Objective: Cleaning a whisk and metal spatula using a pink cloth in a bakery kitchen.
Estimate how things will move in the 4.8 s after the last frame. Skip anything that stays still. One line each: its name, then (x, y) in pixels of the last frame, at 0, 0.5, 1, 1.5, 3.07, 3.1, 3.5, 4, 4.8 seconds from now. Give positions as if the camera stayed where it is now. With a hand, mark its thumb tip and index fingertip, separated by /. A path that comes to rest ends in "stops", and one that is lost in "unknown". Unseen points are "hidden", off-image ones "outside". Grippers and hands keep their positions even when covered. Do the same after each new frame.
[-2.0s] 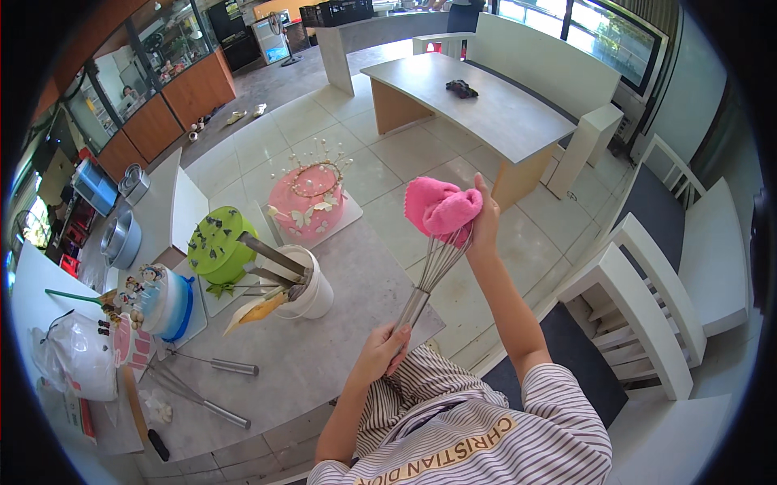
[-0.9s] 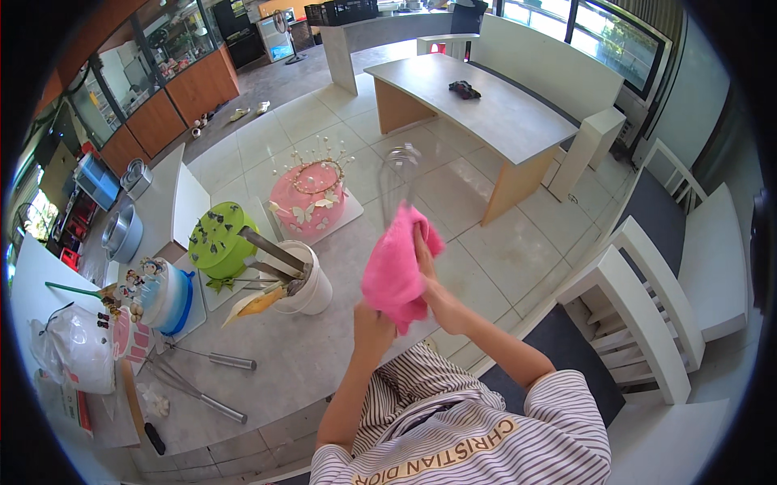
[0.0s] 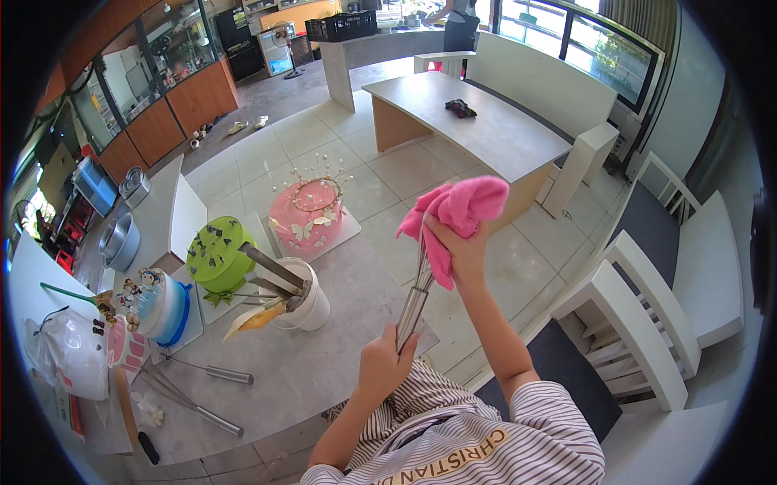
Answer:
pink cloth: (453, 212) (474, 195) (384, 274) (447, 182) (442, 214) (445, 210) (402, 253) (404, 333) (471, 256)
short steel balloon whisk: (422, 279) (438, 304) (412, 283) (411, 288) (399, 280) (399, 280) (388, 300) (397, 316) (326, 298)
left hand: (416, 336)/(399, 339) (415, 350)/(395, 352) (395, 319)/(383, 307) (393, 332)/(378, 333) (386, 330)/(370, 331) (386, 331)/(370, 331) (376, 328)/(362, 321) (363, 334)/(357, 324) (343, 352)/(334, 354)
right hand: (428, 219)/(443, 196) (463, 183)/(472, 174) (397, 301)/(397, 280) (445, 197)/(449, 188) (431, 193)/(437, 186) (432, 191)/(440, 182) (387, 307)/(378, 268) (402, 330)/(395, 309) (478, 246)/(471, 238)

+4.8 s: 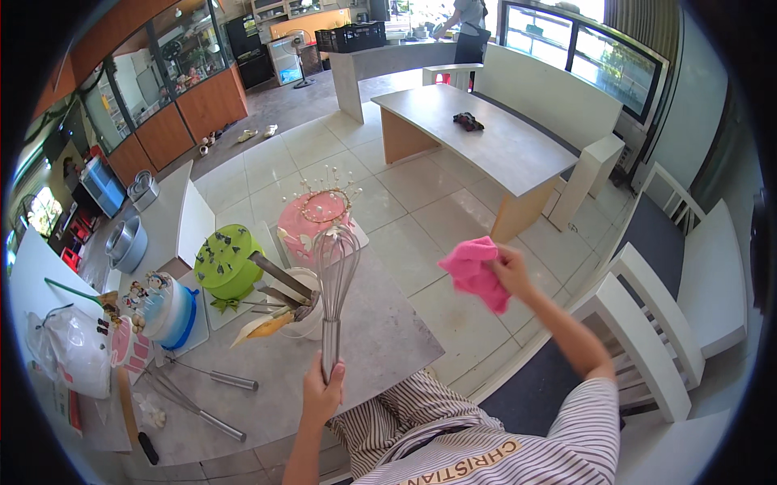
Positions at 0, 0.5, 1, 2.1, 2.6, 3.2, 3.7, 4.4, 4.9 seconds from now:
pink cloth: (476, 270) (426, 266) (401, 287) (458, 273) (383, 285) (447, 276) (446, 282) (450, 296) (415, 332)
short steel balloon whisk: (333, 309) (439, 309) (438, 274) (424, 314) (408, 275) (422, 295) (412, 348) (248, 320) (217, 266)
left hand: (348, 363)/(338, 364) (414, 348)/(406, 355) (423, 330)/(417, 334) (399, 348)/(405, 370) (403, 332)/(407, 342) (394, 349)/(374, 325) (402, 383)/(407, 384) (222, 366)/(212, 333) (169, 264)/(188, 242)
right hand: (483, 260)/(476, 252) (481, 241)/(462, 235) (457, 277)/(439, 266) (449, 270)/(457, 253) (438, 286)/(413, 266) (429, 303)/(431, 279) (460, 297)/(454, 290) (447, 287)/(449, 284) (414, 338)/(417, 327)

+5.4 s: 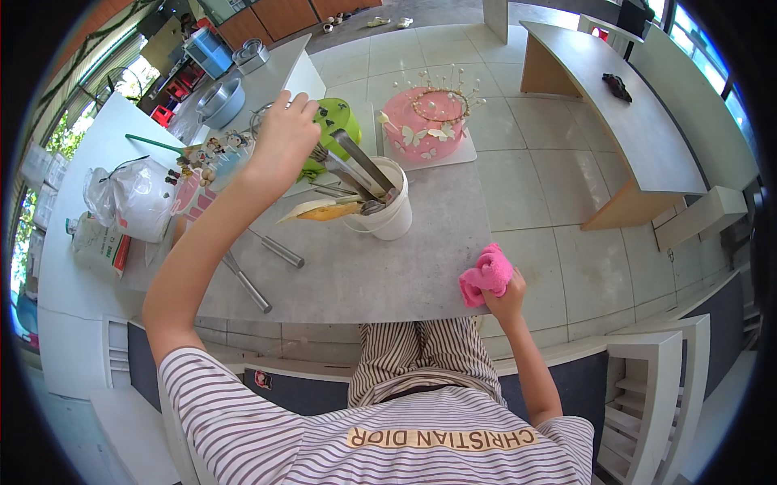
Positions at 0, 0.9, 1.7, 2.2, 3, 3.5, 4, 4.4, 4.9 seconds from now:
pink cloth: (486, 275) (490, 275) (491, 273) (496, 276) (498, 275) (498, 275) (476, 273) (478, 277) (511, 278)
short steel balloon whisk: (323, 156) (345, 149) (330, 152) (324, 144) (350, 146) (352, 157) stops
long steel whisk: (240, 276) (240, 276) (240, 276) (240, 276) (240, 276) (240, 276) (232, 267) (232, 276) (184, 289)
left hand: (296, 137)/(305, 132) (337, 144)/(314, 105) (317, 139)/(294, 105) (315, 158)/(302, 114) (349, 161)/(344, 116) (270, 133)/(282, 129) (249, 268)/(237, 278) (243, 280)/(245, 290) (229, 309)/(239, 289)
right hand: (482, 280)/(489, 270) (483, 276)/(491, 268) (487, 273)/(492, 268) (489, 276)/(495, 270) (490, 276)/(497, 271) (494, 275)/(499, 266) (472, 292)/(483, 269) (472, 292)/(486, 270) (535, 264)/(529, 249)

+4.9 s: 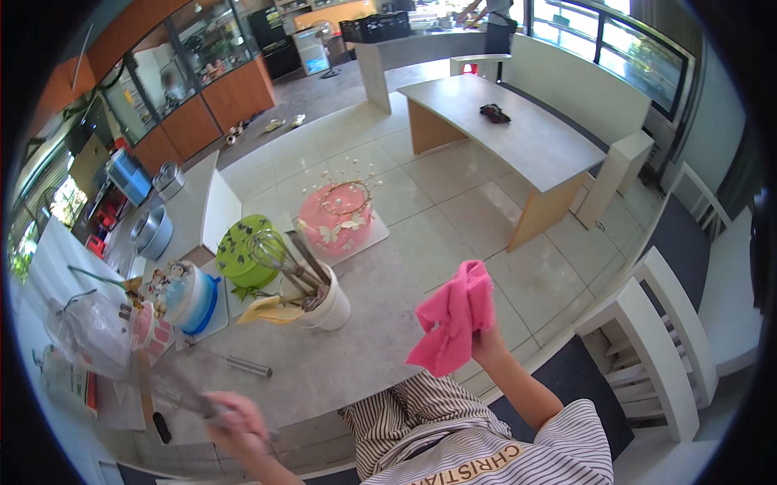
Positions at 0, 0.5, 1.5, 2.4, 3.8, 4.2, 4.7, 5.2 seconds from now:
pink cloth: (454, 318) (486, 309) (474, 396) (491, 321) (446, 310) (474, 277) (467, 278) (488, 237)
long steel whisk: (188, 398) (517, 270) (384, 290) (324, 279) (470, 260) (502, 242) (492, 259) (468, 268)
left hand: (228, 413)/(229, 397) (454, 375)/(447, 355) (414, 318)/(408, 243) (378, 292)/(338, 239) (399, 344)/(378, 324) (456, 332)/(444, 309) (459, 343)/(449, 327) (430, 356)/(419, 340)
right hand: (469, 298)/(460, 289) (498, 299)/(497, 285) (435, 373)/(432, 365) (506, 367)/(491, 327) (448, 308)/(448, 285) (484, 277)/(480, 250) (485, 258)/(482, 256) (495, 213)/(490, 207)

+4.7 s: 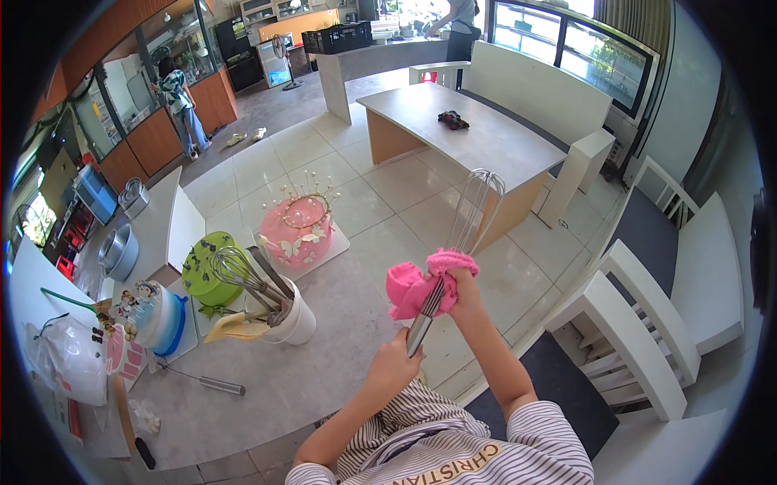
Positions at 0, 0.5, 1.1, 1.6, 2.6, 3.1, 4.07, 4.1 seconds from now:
pink cloth: (425, 285) (444, 244) (477, 209) (382, 302) (480, 262) (468, 258) (423, 292) (423, 289)
long steel whisk: (449, 264) (426, 275) (415, 294) (402, 268) (384, 273) (391, 278) (441, 297) (442, 297)
left hand: (423, 349)/(412, 334) (396, 365)/(383, 350) (391, 373)/(377, 363) (398, 353)/(394, 344) (389, 346)/(384, 336) (396, 354)/(388, 346) (425, 372)/(414, 355) (424, 372)/(413, 358)
right hand: (442, 265)/(439, 263) (449, 220)/(445, 214) (468, 194)/(469, 186) (387, 318)/(378, 261) (478, 254)/(471, 250) (504, 249)/(480, 238) (444, 265)/(450, 259) (445, 262)/(451, 257)

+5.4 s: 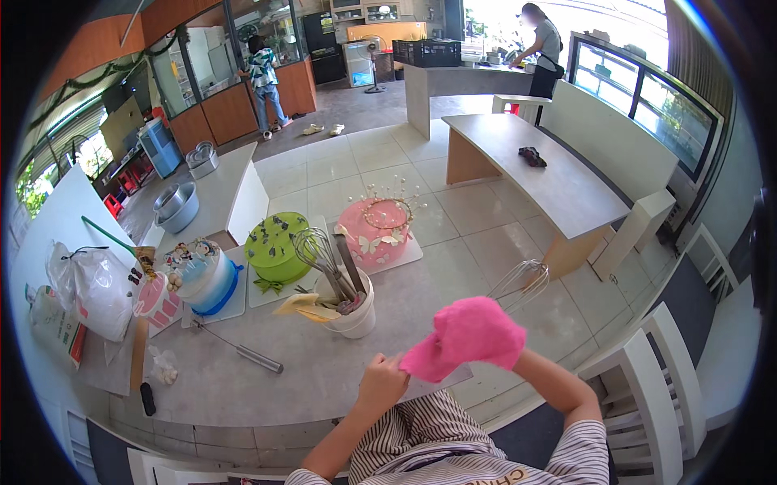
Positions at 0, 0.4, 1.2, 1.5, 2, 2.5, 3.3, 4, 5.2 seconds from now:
pink cloth: (470, 337) (556, 265) (471, 309) (515, 277) (527, 237) (578, 237) (506, 292) (537, 239) (516, 318)
long steel whisk: (467, 325) (457, 331) (488, 314) (495, 333) (483, 328) (474, 327) (498, 328) (482, 332) (513, 334)
left hand: (408, 371)/(410, 362) (404, 390)/(399, 371) (466, 385)/(460, 367) (468, 399)/(467, 382) (457, 393)/(454, 378) (441, 395)/(436, 379) (469, 396)/(462, 377) (447, 403)/(440, 387) (470, 413)/(475, 401)
right hand: (448, 340)/(445, 319) (553, 251)/(549, 252) (488, 300)/(487, 287) (536, 273)/(531, 260) (545, 221)/(537, 209) (605, 227)/(601, 222) (536, 271)/(530, 258) (555, 208)/(542, 209) (549, 297)/(532, 256)

